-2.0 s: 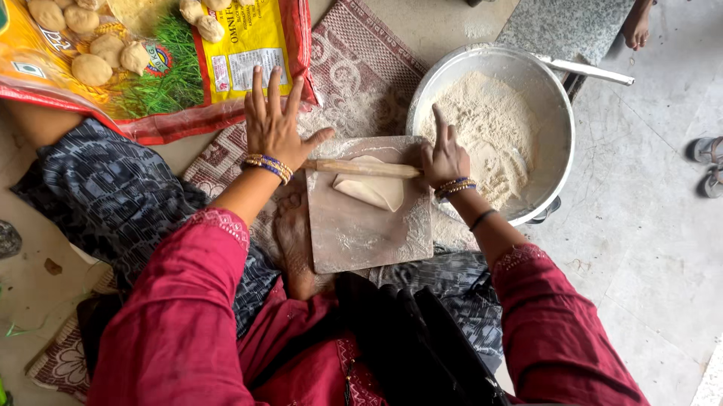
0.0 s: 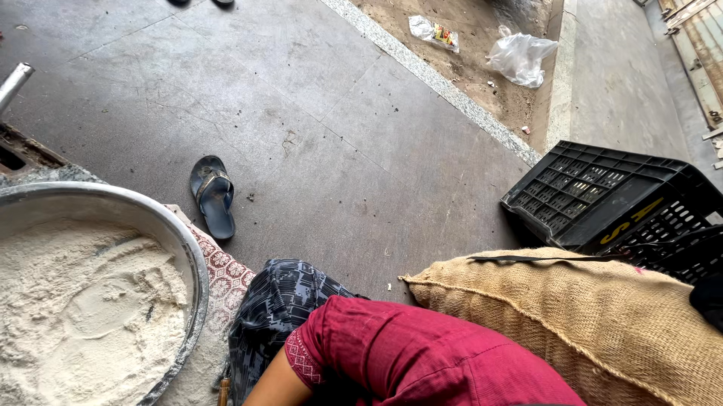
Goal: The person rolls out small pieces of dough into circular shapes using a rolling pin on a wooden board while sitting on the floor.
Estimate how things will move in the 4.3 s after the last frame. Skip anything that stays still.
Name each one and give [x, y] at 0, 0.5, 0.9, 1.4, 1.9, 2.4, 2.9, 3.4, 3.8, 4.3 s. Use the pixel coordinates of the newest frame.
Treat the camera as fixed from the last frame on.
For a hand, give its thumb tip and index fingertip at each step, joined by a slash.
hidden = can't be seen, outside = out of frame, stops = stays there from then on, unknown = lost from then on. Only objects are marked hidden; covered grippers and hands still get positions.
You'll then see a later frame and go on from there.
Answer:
flat dough round: hidden hidden hidden [56, 402] outside outside outside outside outside outside

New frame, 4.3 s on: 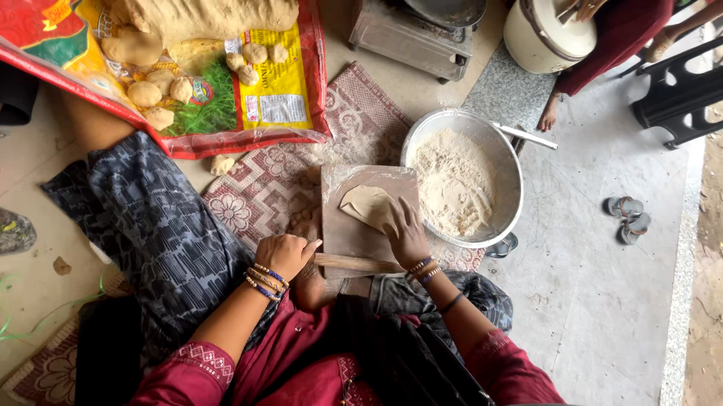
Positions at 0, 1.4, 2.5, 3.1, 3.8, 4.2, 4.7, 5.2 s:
wooden rolling pin: [356, 263] [363, 261] [362, 243] [365, 201] [366, 205] [363, 267] [358, 274] [362, 253]
flat dough round: [368, 208] [457, 217] [378, 223] [376, 213] [377, 216] [371, 227] [363, 239] [370, 223]
left hand: [318, 244]/[298, 256] [305, 228]/[289, 232] [313, 222]/[294, 243] [313, 170]/[293, 164] [325, 166]/[304, 164] [326, 252]/[303, 267] [317, 246]/[294, 263] [314, 231]/[295, 252]
right hand: [383, 226]/[390, 201] [473, 209]/[472, 200] [397, 221]/[404, 195] [409, 176]/[419, 151] [408, 184]/[416, 159] [381, 240]/[386, 207] [373, 227]/[379, 218] [420, 240]/[418, 230]

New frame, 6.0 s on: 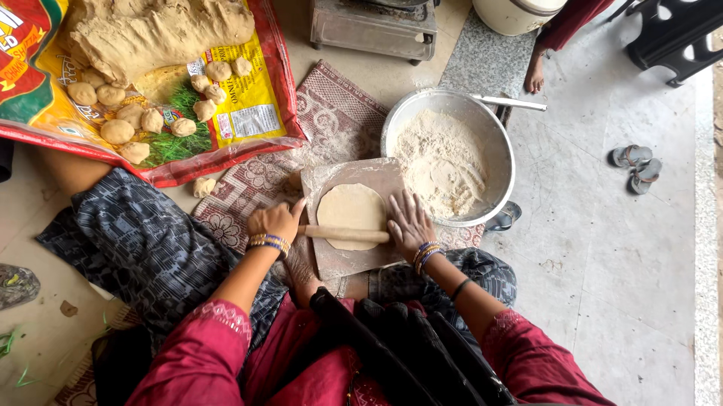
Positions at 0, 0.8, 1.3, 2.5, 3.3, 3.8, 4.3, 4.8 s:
wooden rolling pin: [348, 235] [297, 196] [111, 99] [64, 100] [320, 130] [328, 137] [339, 141] [329, 141]
flat dough round: [351, 217] [352, 220] [353, 1] outside stops
small dough piece: [183, 127] [183, 127] [183, 127] [199, 105] hidden hidden hidden hidden
left hand: [303, 201]/[285, 221] [198, 190]/[218, 201] [158, 172]/[206, 178] [141, 173]/[181, 163] [317, 181]/[302, 192] [326, 192]/[309, 194] [326, 197]/[314, 192] [307, 177]/[304, 183]
right hand: [391, 221]/[394, 196] [362, 189]/[362, 184] [382, 3]/outside [184, 142]/[182, 119] [364, 221]/[371, 191] [362, 231]/[361, 200] [357, 229]/[355, 196] [333, 225]/[332, 187]

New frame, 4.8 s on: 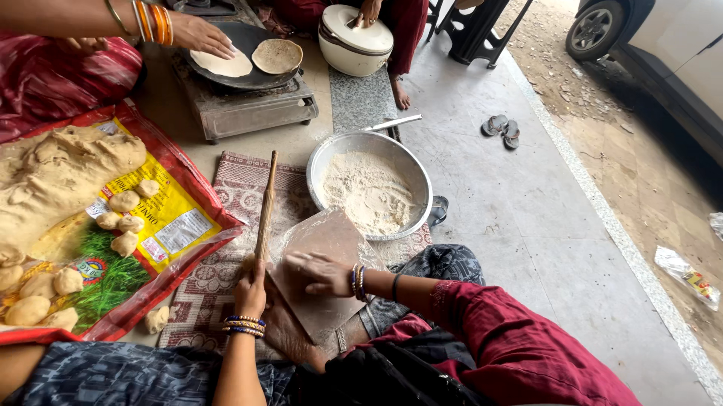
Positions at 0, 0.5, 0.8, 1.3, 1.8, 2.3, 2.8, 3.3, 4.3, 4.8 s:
wooden rolling pin: [265, 220] [223, 227] [223, 223] [223, 223] [224, 226] [226, 233] [240, 231] [283, 237] [333, 282] [343, 302]
small dough piece: hidden [385, 228] [389, 205] [389, 205] [389, 209] [385, 210] [334, 265] [333, 268] [342, 279] [352, 278]
left hand: [261, 260]/[260, 268] [224, 262]/[246, 275] [225, 260]/[245, 275] [224, 261]/[245, 276] [229, 265]/[247, 282] [231, 271]/[247, 287] [236, 280]/[254, 293] [256, 281]/[259, 305] [294, 282]/[273, 298] [307, 306]/[292, 327]
right hand: [305, 289]/[288, 257] [373, 232]/[369, 222] [360, 244]/[358, 220] [411, 227]/[411, 216] [384, 218]/[387, 211] [386, 216]/[381, 206] [340, 264]/[328, 263] [363, 253]/[348, 256] [360, 250]/[351, 227] [353, 267]/[348, 263]

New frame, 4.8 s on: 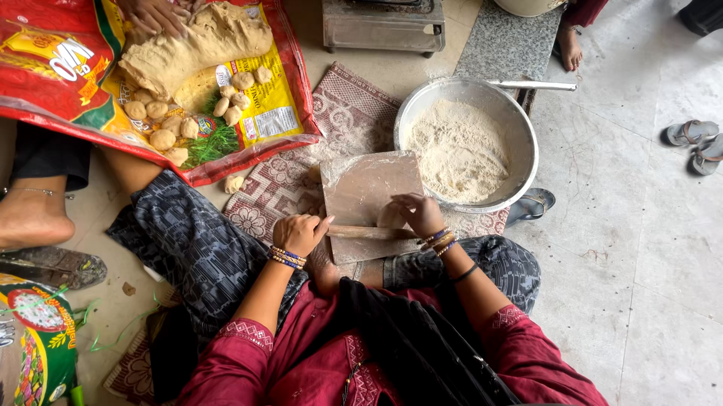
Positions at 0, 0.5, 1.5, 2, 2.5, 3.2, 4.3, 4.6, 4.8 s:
wooden rolling pin: [367, 232] [364, 236] [365, 184] [366, 189] [360, 178] [371, 240] [375, 231] [370, 233] [372, 227]
small dough piece: [391, 217] [385, 221] [373, 189] [373, 191] [369, 184] [390, 192] [427, 142] [377, 214] [374, 212]
left hand: [332, 219]/[314, 230] [325, 223]/[306, 238] [332, 170]/[301, 143] [336, 169]/[305, 138] [324, 137]/[291, 120] [314, 222]/[300, 238] [319, 215]/[304, 233] [318, 213]/[304, 232] [322, 223]/[311, 232]
right hand: [394, 206]/[391, 200] [412, 208]/[398, 209] [403, 162]/[403, 130] [404, 174]/[406, 144] [397, 155]/[402, 128] [409, 178]/[410, 173] [419, 167]/[420, 167] [411, 197]/[400, 197] [426, 201]/[431, 177]

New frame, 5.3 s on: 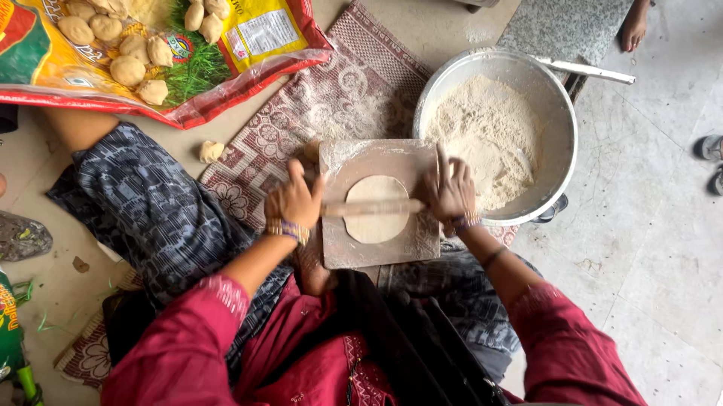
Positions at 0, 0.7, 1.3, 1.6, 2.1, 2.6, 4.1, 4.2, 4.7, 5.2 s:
wooden rolling pin: [371, 208] [370, 246] [377, 287] [375, 243] [369, 181] [353, 260] [144, 43] [91, 44] [70, 80] [146, 79]
small dough piece: [376, 209] [379, 222] [375, 239] [373, 224] [373, 202] [359, 221] hidden hidden outside hidden
lumpy dough ball: [211, 151] [211, 151] [211, 151] [211, 151] [211, 151] [211, 151] hidden hidden hidden [433, 186]
left hand: [323, 176]/[298, 171] [321, 224]/[297, 246] [317, 252]/[294, 268] [319, 229]/[302, 247] [319, 125]/[297, 128] [315, 236]/[294, 248] [178, 143]/[222, 154] [148, 139]/[192, 151] [115, 146]/[175, 145] [168, 142]/[216, 155]
right hand: [429, 177]/[440, 143] [411, 240]/[418, 208] [390, 220]/[397, 210] [432, 216]/[434, 207] [432, 145]/[449, 113] [387, 220]/[396, 187] [362, 109]/[356, 105] [323, 115]/[319, 110] [230, 157]/[210, 141] [423, 205]/[417, 179]

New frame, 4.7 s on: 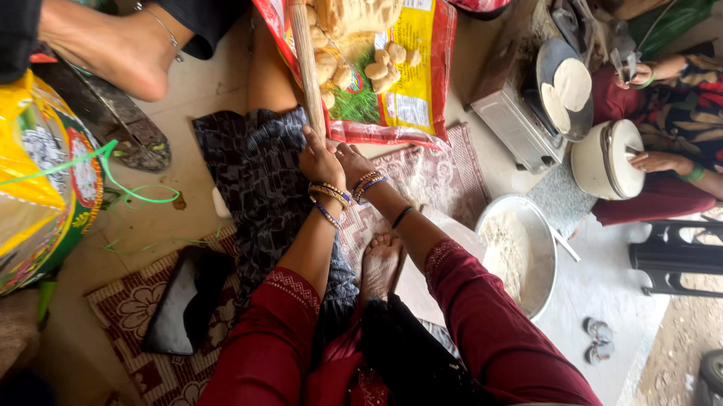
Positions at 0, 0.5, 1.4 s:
wooden rolling pin: [307, 70] [346, 97] [447, 188]
left hand: [303, 128]/[330, 149] [328, 144]/[344, 170] [418, 234]/[403, 224]
right hand: [334, 175]/[328, 155] [460, 279]/[462, 258] [423, 285]/[433, 256]

